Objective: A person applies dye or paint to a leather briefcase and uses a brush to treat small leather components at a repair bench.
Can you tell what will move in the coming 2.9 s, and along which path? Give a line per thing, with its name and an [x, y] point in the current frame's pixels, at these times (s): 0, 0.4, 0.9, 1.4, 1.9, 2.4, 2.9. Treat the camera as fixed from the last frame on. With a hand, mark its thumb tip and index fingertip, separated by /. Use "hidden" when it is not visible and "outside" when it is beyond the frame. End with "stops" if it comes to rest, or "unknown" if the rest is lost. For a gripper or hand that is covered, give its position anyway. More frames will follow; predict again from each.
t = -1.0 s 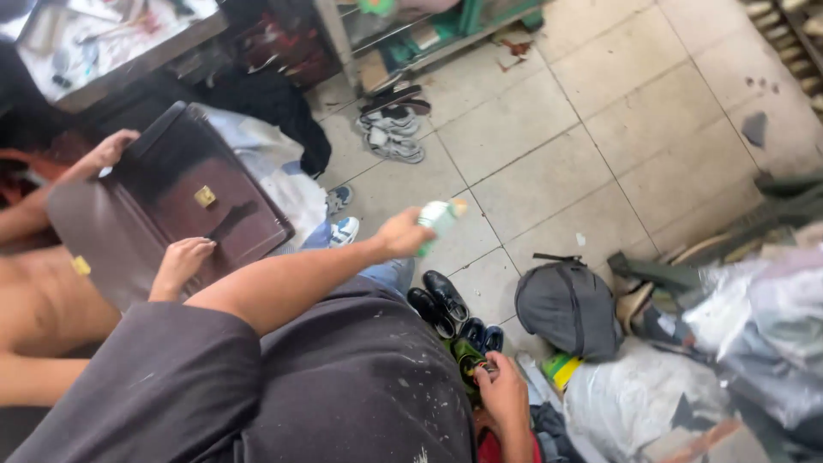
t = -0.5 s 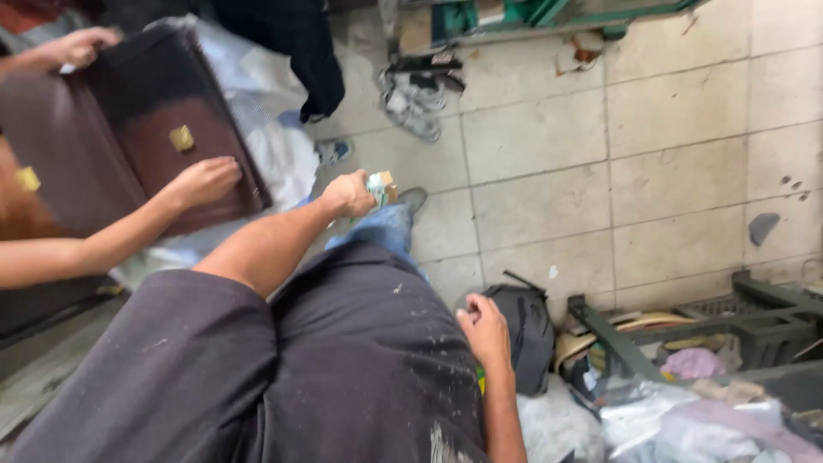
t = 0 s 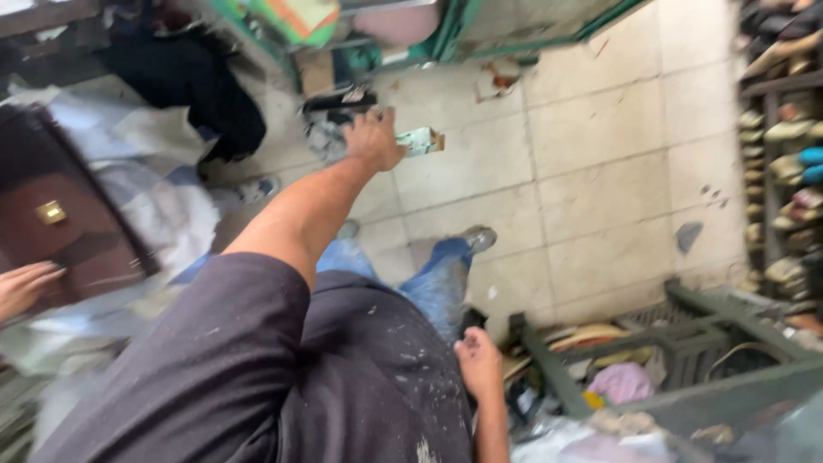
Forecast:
small green and white carton: [419, 141] [445, 112] stops
left hand: [408, 150]/[390, 110] [448, 228]/[432, 213] [579, 153]/[554, 138] [749, 36]/[707, 40] outside [728, 215]/[677, 209] [513, 239]/[483, 238]
right hand: [457, 345]/[463, 336] [656, 285]/[660, 276] outside outside outside [687, 98]/[664, 95] [566, 92]/[568, 109]

